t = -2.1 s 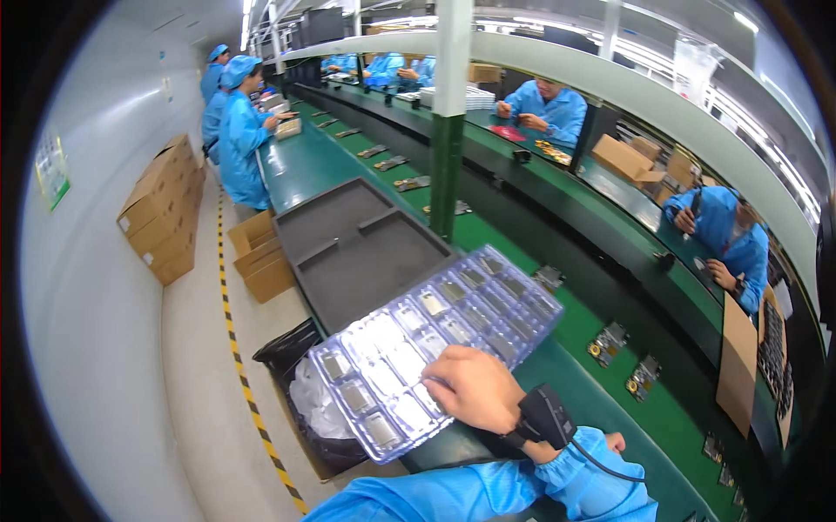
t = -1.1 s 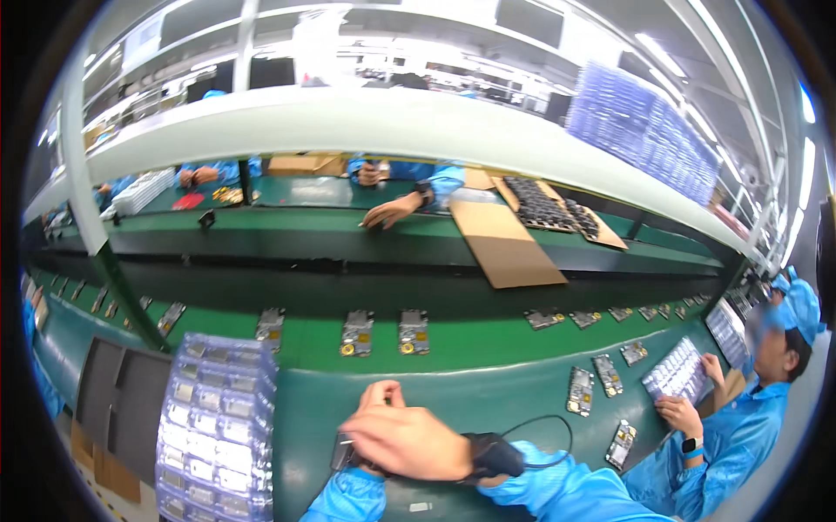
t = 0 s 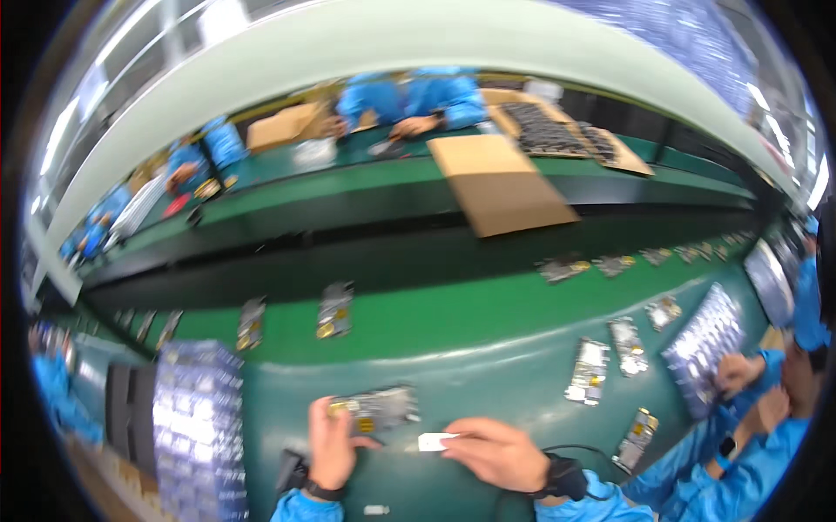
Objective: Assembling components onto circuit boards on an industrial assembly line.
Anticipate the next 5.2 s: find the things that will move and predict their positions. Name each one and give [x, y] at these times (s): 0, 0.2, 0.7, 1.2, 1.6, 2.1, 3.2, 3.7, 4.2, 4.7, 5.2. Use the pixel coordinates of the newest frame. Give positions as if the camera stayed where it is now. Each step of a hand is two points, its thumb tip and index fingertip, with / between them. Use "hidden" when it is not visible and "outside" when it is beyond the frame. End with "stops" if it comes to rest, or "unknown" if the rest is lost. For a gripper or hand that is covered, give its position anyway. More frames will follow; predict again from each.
circuit board with yellow ring: [375, 410] [428, 440] [430, 461] [429, 462] [423, 465] [422, 461] [431, 466] [514, 282] stops
small metal shield cover: [435, 442] [446, 432] [441, 451] [435, 453] [426, 456] [423, 452] [425, 461] hidden hidden hidden hidden
left hand: [345, 412]/[338, 398] [397, 441]/[398, 424] [408, 459]/[410, 442] [408, 463]/[410, 443] [411, 460]/[404, 447] [407, 456]/[401, 446] [411, 444]/[406, 425] [384, 404]/[384, 391] [414, 375]/[410, 370] [399, 389]/[403, 385] [373, 374]/[348, 355]
right hand: [453, 460]/[443, 447] [451, 455]/[438, 448] [455, 460]/[434, 455] [455, 462]/[431, 455] [446, 470]/[425, 459] [445, 466]/[423, 453] [436, 462]/[436, 463] [447, 331]/[439, 337] [222, 515]/[221, 510] outside [404, 431]/[400, 426]

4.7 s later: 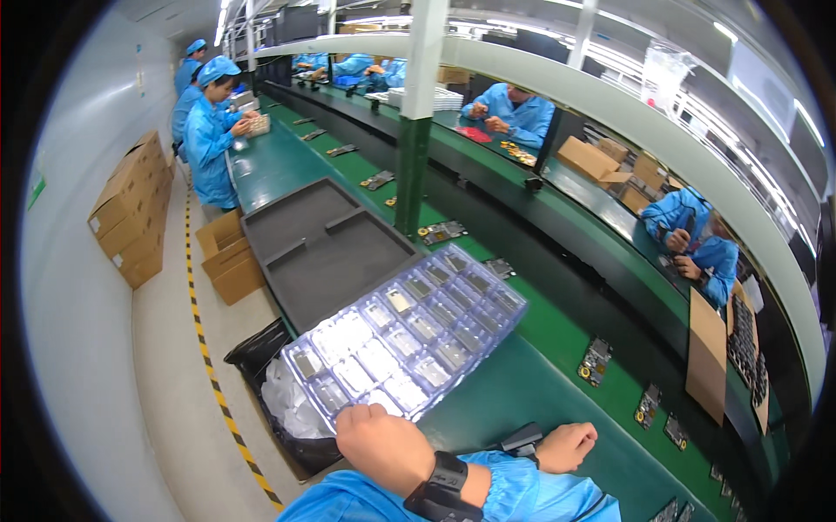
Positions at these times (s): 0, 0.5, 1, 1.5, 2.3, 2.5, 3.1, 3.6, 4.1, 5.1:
circuit board with yellow ring: [596, 361] [596, 361] [614, 371] [608, 459] [607, 484] [606, 486] [596, 489] [588, 491] [581, 495] [686, 433]
small metal shield cover: hidden [601, 470] [561, 492] [599, 482] [588, 494] [589, 495] [587, 492] [588, 490] [583, 490] hidden
left hand: [595, 442]/[593, 441] [586, 419]/[587, 394] [588, 385]/[582, 366] [567, 443]/[570, 434] [574, 491]/[580, 478] [574, 490]/[581, 477] [576, 490]/[579, 478] [575, 490]/[573, 477] [574, 490]/[573, 477] [574, 433]/[574, 422]
right hand: [359, 437]/[359, 430] [597, 473]/[594, 467] [557, 506]/[555, 495] [592, 498]/[608, 485] [578, 508]/[593, 498] [581, 508]/[594, 498] [582, 507]/[592, 497] [580, 504]/[595, 492] [589, 497]/[598, 489] [614, 413]/[611, 407]

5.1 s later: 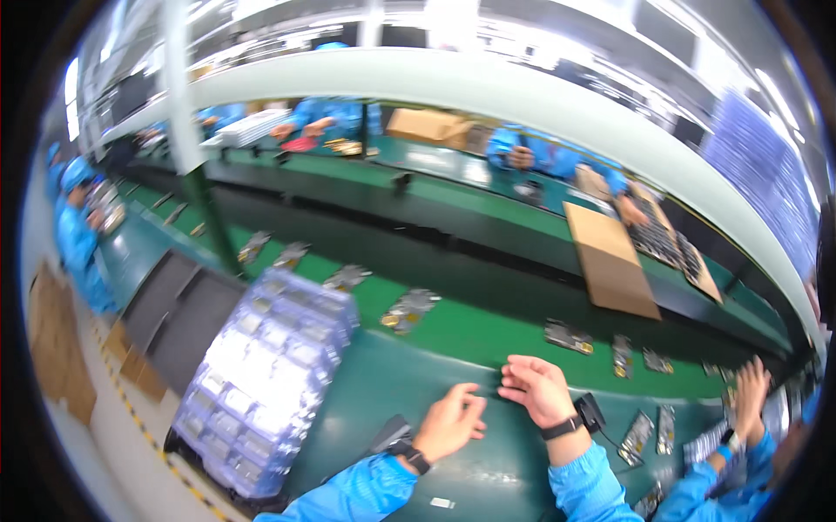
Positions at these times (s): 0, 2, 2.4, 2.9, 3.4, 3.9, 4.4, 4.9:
circuit board with yellow ring: [409, 309] [409, 309] [409, 309] [409, 309] [504, 321] [538, 374] [539, 383] [523, 432]
small metal shield cover: hidden [437, 299] [501, 400] [507, 413] [514, 426] [544, 404] [554, 401] [536, 417]
left hand: [484, 401]/[481, 388] [476, 362]/[481, 354] [497, 390]/[497, 390] [491, 372]/[487, 370] [497, 335]/[481, 309] [504, 383]/[504, 355] [505, 396]/[507, 358] [491, 454]/[506, 413]
right hand: [518, 367]/[513, 360] [437, 305]/[439, 298] [509, 408]/[512, 401] [503, 418]/[503, 409] [525, 430]/[522, 423] [549, 418]/[553, 408] [555, 410]/[558, 400] [543, 429]/[547, 419]

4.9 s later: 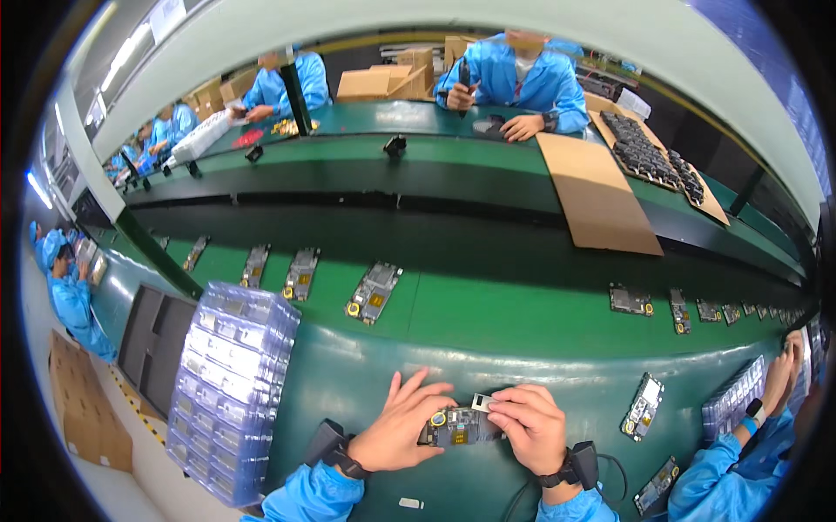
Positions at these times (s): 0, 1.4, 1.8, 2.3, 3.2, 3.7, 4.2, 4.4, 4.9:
circuit board with yellow ring: [462, 425] [466, 453] [464, 454] [459, 456] [448, 462] [455, 455] [446, 450] [445, 457] [449, 460]
small metal shield cover: [483, 403] [465, 438] [462, 438] [459, 440] [449, 446] stops
left hand: [442, 445]/[450, 399] [444, 452]/[459, 427] [442, 454]/[456, 427] [443, 448]/[452, 431] [434, 449]/[441, 434] [434, 451]/[433, 429] [431, 444]/[425, 409] [429, 448]/[422, 413] [427, 436]/[426, 401]
right hand: [495, 416]/[496, 405] [474, 453]/[469, 445] [472, 454]/[467, 445] [472, 453]/[463, 445] [461, 460]/[453, 451] [461, 438]/[464, 425] [456, 444]/[456, 425] stops

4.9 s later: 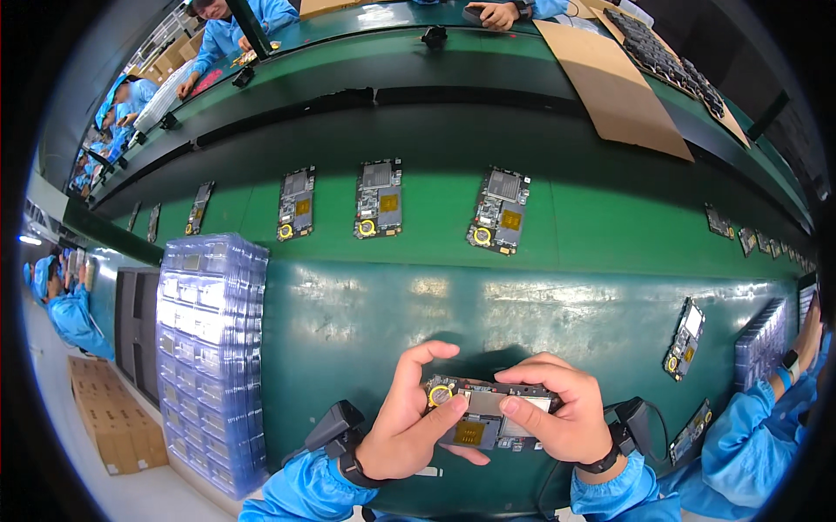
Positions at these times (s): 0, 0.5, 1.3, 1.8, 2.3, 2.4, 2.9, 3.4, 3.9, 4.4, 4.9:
circuit board with yellow ring: [486, 414] [477, 407] [474, 406] [474, 408] [476, 407] [477, 407] [477, 407] [461, 403] [500, 306] [530, 264] [534, 247]
circuit board with yellow ring: [379, 198] [379, 198] [379, 198] [379, 198] [379, 198] [379, 198] [379, 198] [379, 198] [379, 198] [483, 206] [422, 203]
small metal shield cover: [485, 403] [479, 397] [479, 398] [479, 401] [477, 400] [478, 401] [475, 402] [460, 397] [516, 294] hidden hidden
left hand: [461, 399]/[454, 346] [459, 401]/[448, 350] [460, 401]/[455, 356] [460, 402]/[456, 357] [462, 406]/[456, 361] [461, 409]/[455, 364] [460, 409]/[455, 367] [447, 388]/[452, 348] [428, 274]/[408, 243] [489, 215]/[454, 182] [444, 223]/[407, 189]
right hand: [503, 407]/[501, 378] [499, 403]/[504, 387] [498, 398]/[505, 387] [498, 401]/[505, 390] [493, 399]/[504, 380] [492, 401]/[500, 375] [487, 407]/[489, 386] [473, 403]/[477, 395] [512, 317]/[511, 330] [541, 275]/[538, 285] [542, 255]/[539, 262]

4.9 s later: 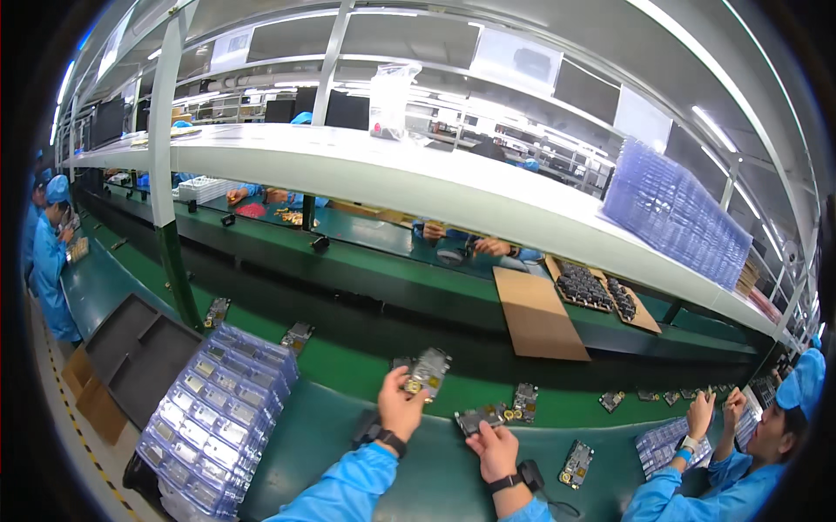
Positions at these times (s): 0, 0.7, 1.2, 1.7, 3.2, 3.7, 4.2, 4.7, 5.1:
circuit board with yellow ring: [481, 419] [529, 388] stops
circuit board with yellow ring: [427, 373] [409, 402] [403, 408] [397, 414] [479, 452] stops
small metal shield cover: hidden hidden hidden [327, 348] [475, 480] [473, 481] [469, 483] stops
left hand: [427, 394]/[408, 369] [409, 407]/[406, 391] [415, 418]/[412, 404] [404, 415]/[400, 399] [453, 491]/[456, 469] [457, 488]/[457, 469] [455, 487]/[450, 473] [455, 491]/[449, 475] [449, 491]/[445, 475]
right hand: [487, 421]/[484, 425] [265, 422]/[262, 410] [236, 352]/[243, 350] [330, 347]/[329, 354] [479, 493]/[484, 481] [479, 494]/[482, 481] [476, 497]/[477, 484] [475, 500]/[476, 486] [474, 490]/[480, 474]

